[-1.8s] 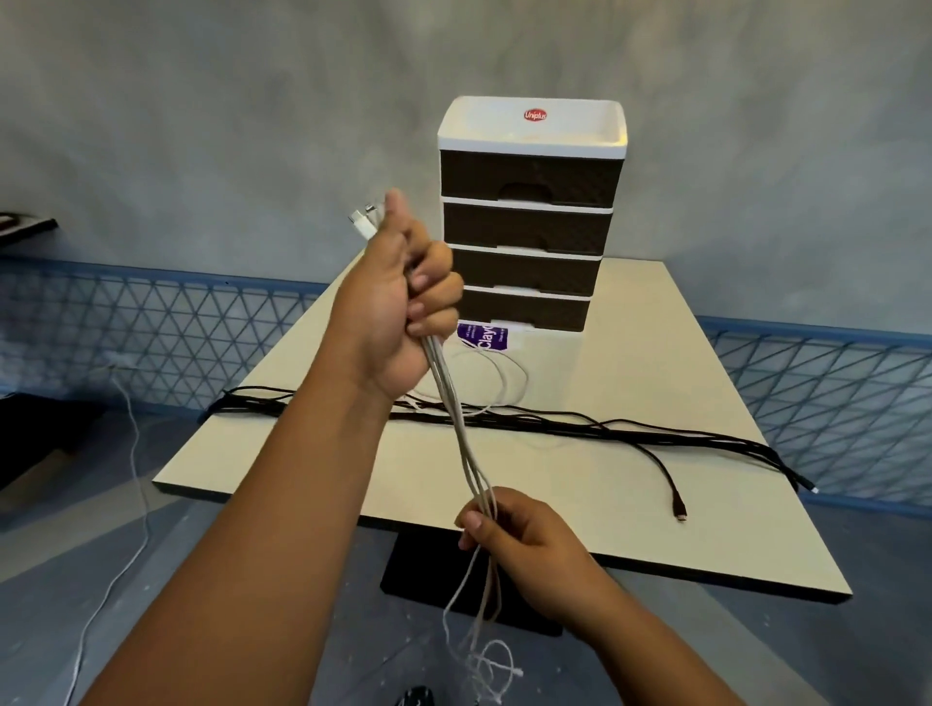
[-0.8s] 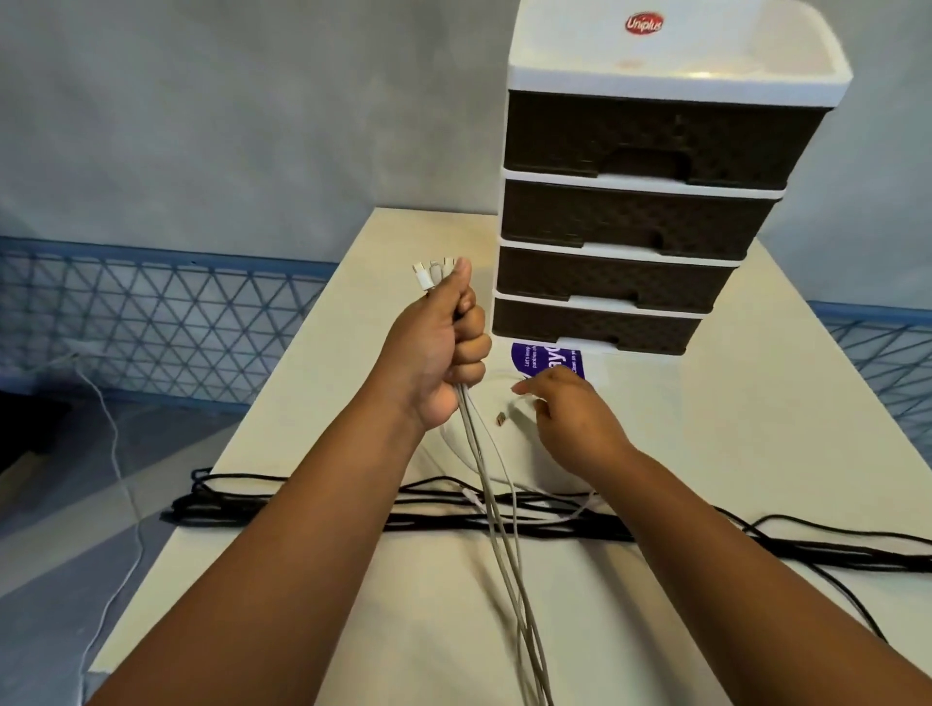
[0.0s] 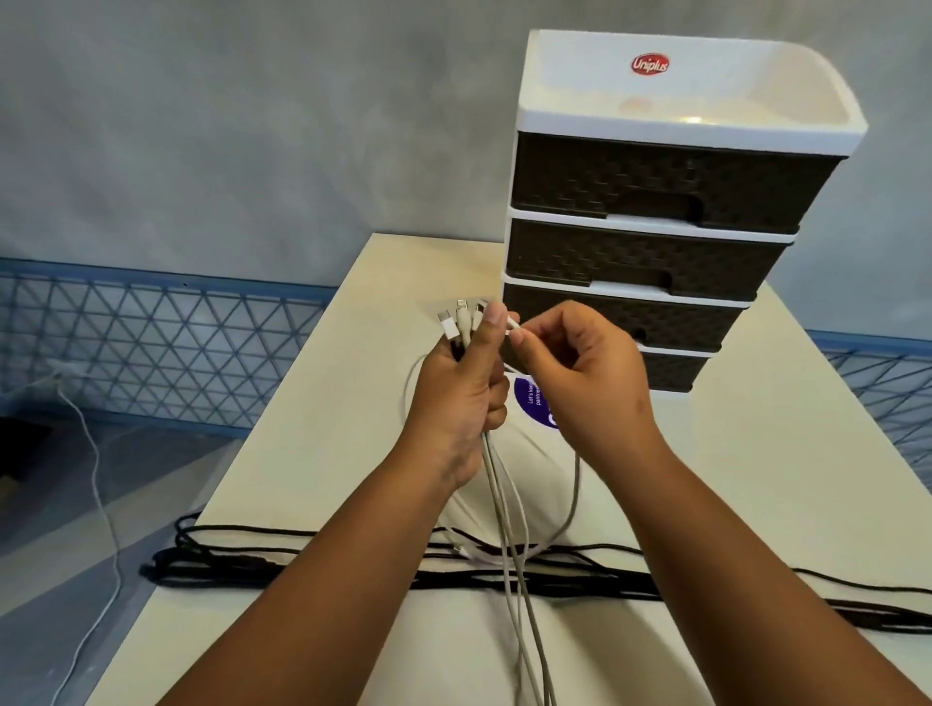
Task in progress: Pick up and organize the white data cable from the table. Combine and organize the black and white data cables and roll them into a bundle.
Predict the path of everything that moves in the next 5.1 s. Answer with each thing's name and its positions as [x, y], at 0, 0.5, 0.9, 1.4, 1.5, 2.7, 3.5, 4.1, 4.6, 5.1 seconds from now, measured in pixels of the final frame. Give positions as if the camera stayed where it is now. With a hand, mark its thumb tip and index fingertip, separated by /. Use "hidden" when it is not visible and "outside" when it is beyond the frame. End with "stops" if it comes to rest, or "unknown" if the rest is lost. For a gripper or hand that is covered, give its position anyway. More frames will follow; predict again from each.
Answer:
bunch of white data cables: [504, 517] [491, 510] [551, 592] outside outside hidden outside outside outside outside
single white data cable: [574, 488] [569, 446] [573, 483] [898, 468] outside outside outside hidden hidden hidden
left hand: [496, 304]/[519, 328] [428, 297]/[463, 328] [453, 280]/[509, 331] [427, 313]/[537, 445] [487, 357]/[606, 503] unknown
right hand: [514, 331]/[517, 338] [524, 481]/[500, 519] [556, 483]/[546, 501] [832, 376]/[794, 392] [907, 393]/[832, 409] outside outside outside outside outside

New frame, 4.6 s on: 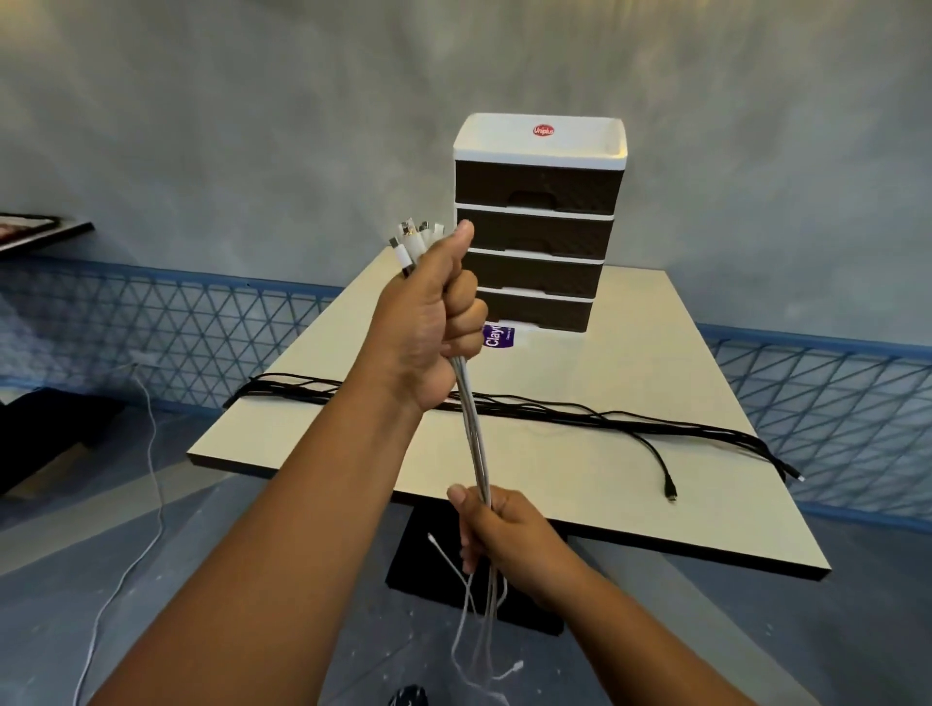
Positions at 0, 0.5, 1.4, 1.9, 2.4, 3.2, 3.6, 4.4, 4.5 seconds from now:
bunch of white data cables: [475, 437] [444, 434] [269, 394] [149, 406] [120, 399] [162, 320] [149, 310] stops
bunch of black data cables: [517, 410] [517, 410] [517, 410] [424, 412] [444, 407] [387, 416] [369, 419] [368, 428] [368, 428]
left hand: [467, 235]/[447, 285] [429, 285]/[420, 342] [226, 269]/[210, 305] [138, 325]/[115, 354] [121, 334]/[99, 359] [181, 293]/[215, 317] [182, 293]/[199, 309] [189, 306]/[184, 314] [194, 299]/[193, 313]
right hand: [446, 485]/[462, 536] [426, 451]/[427, 482] [350, 398]/[333, 371] [232, 385]/[244, 358] [235, 404]/[241, 385] [192, 313]/[191, 292] [178, 332]/[176, 316] [182, 337]/[199, 349] [182, 334]/[199, 350]

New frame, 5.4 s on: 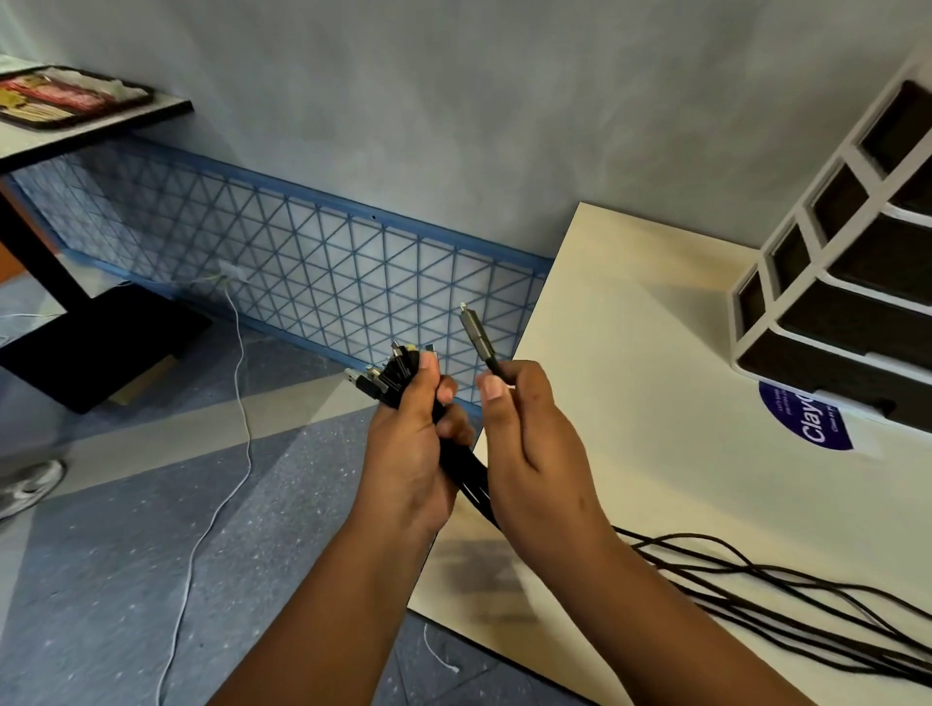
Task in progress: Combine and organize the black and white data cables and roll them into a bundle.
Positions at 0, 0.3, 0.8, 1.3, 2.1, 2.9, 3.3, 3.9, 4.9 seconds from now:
bunch of white data cables: [434, 651] [417, 648] [441, 672] outside hidden hidden hidden hidden hidden
bunch of black data cables: [692, 582] [671, 581] [716, 600] outside hidden hidden hidden outside outside
left hand: [432, 348]/[438, 383] [448, 352]/[448, 374] [445, 349]/[454, 402] [507, 485]/[498, 575] unknown
right hand: [494, 374]/[471, 389] [462, 403]/[440, 382] [460, 508]/[472, 437] outside outside unknown

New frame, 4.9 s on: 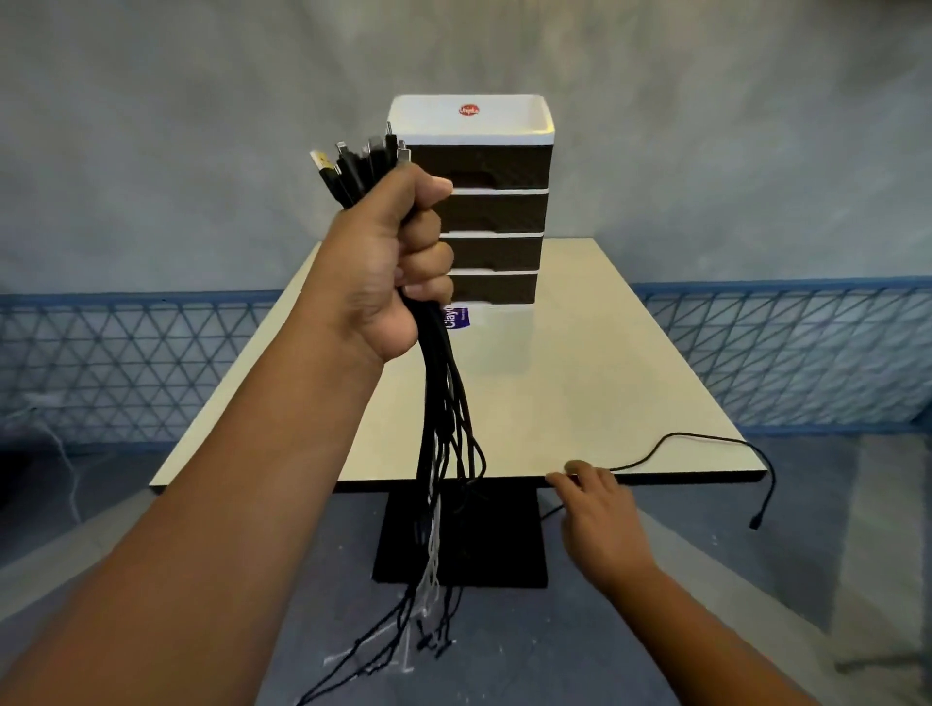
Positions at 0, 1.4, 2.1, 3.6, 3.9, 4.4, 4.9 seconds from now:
bunch of white data cables: [433, 546] [382, 507] [315, 476] [345, 323] [340, 320] [303, 559] [328, 464]
bunch of black data cables: [444, 408] [380, 320] [315, 271] [358, 318] [349, 357] [331, 354] [311, 396]
left hand: [443, 197]/[400, 221] outside [325, 17]/[286, 26] [362, 345]/[387, 357] [361, 407]/[376, 431] [329, 384]/[308, 427] [313, 268]/[301, 289]
right hand: [574, 535]/[552, 487] [382, 419]/[385, 429] [269, 276]/[289, 262] [334, 195]/[354, 203] [338, 189]/[352, 194] [363, 226]/[362, 229] [318, 379]/[324, 382]

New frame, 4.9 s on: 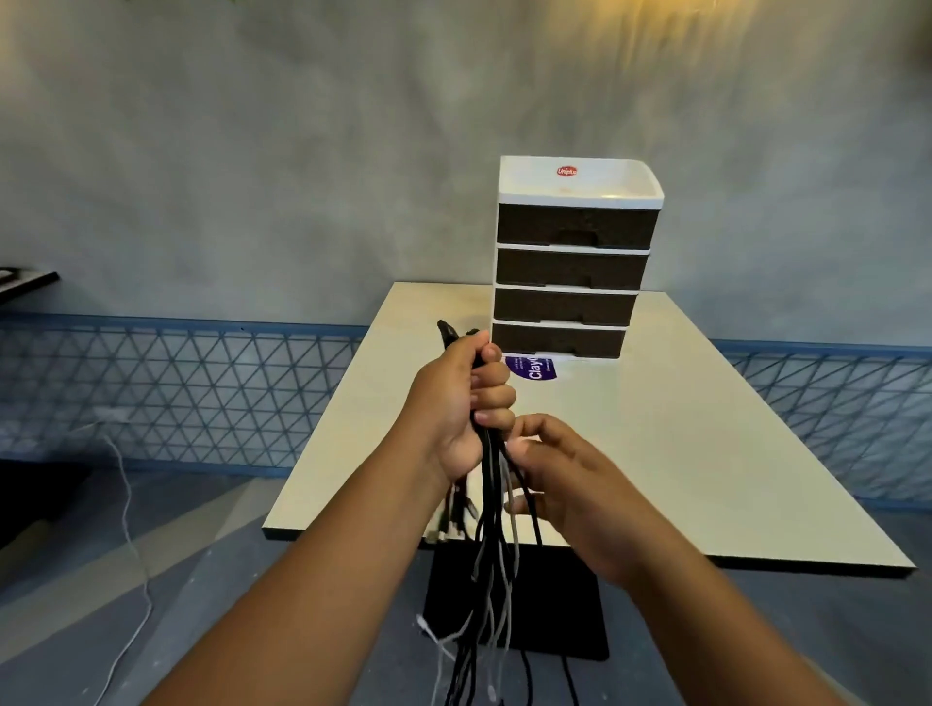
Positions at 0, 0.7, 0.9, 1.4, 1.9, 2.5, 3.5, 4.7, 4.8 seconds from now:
bunch of white data cables: [505, 539] [508, 437] [496, 430] [492, 415] [494, 438] [513, 410] [521, 417] [530, 404] [522, 404]
bunch of black data cables: [491, 466] [490, 408] [484, 401] [475, 393] [479, 408] [497, 395] [505, 395] [506, 380] [507, 381]
left hand: [485, 333]/[487, 356] [460, 242]/[461, 254] [459, 240]/[464, 253] [438, 185]/[433, 193] [437, 219]/[432, 228] [469, 191]/[462, 203] [477, 190]/[473, 199] [475, 150]/[461, 159] [476, 149]/[464, 157]
right hand: [507, 450]/[502, 452] [512, 568]/[533, 576] [510, 451]/[524, 428] [455, 568]/[471, 580] [532, 633]/[542, 633] [497, 545]/[494, 550] [581, 510]/[559, 478] [510, 474]/[515, 425] [489, 503]/[489, 465]

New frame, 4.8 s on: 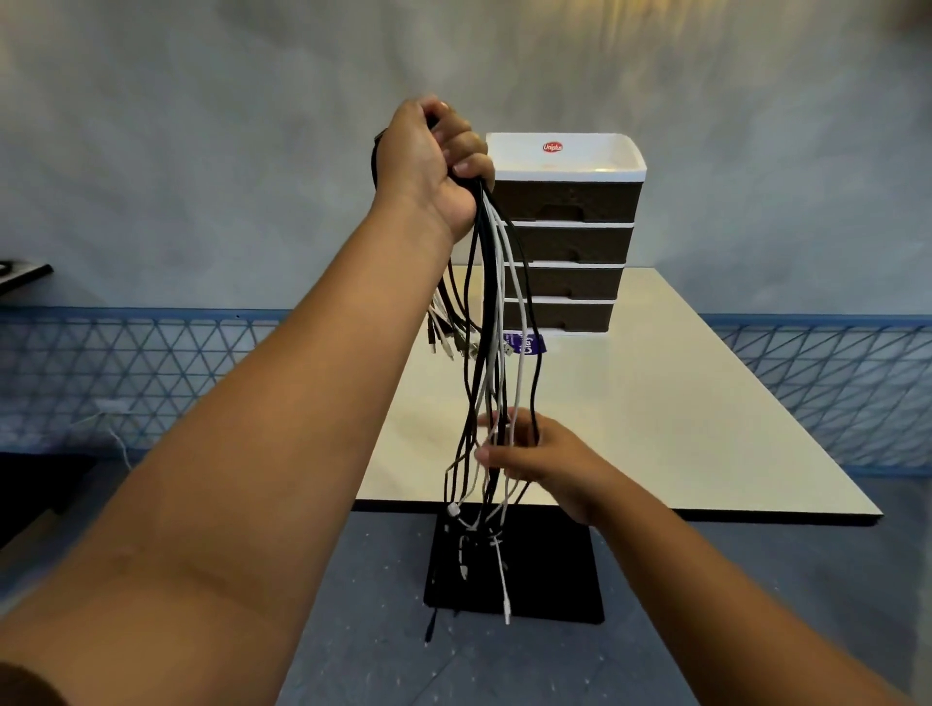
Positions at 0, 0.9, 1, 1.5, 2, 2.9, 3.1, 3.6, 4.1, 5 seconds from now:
bunch of white data cables: [504, 364] [479, 363] [479, 363] [463, 359] [467, 360] [498, 340] [499, 375] [501, 387] [492, 346] [515, 451]
bunch of black data cables: [489, 342] [460, 327] [456, 327] [447, 323] [447, 318] [484, 347] [483, 361] [483, 374] [470, 340] [483, 327]
left hand: [452, 119]/[439, 126] [412, 117]/[396, 124] [410, 117]/[390, 124] [402, 120]/[379, 130] [385, 103]/[364, 112] [459, 177]/[447, 184] [451, 182]/[439, 188] [440, 200]/[436, 209] [441, 192]/[439, 203] [432, 246]/[423, 261]
right hand: [476, 458]/[476, 425] [517, 549]/[501, 556] [520, 543]/[506, 553] [502, 625]/[519, 530] [518, 647]/[543, 543] [450, 376]/[454, 381] [447, 423]/[480, 463] [491, 489]/[488, 462] [460, 379]/[477, 387] [461, 339]/[467, 354]

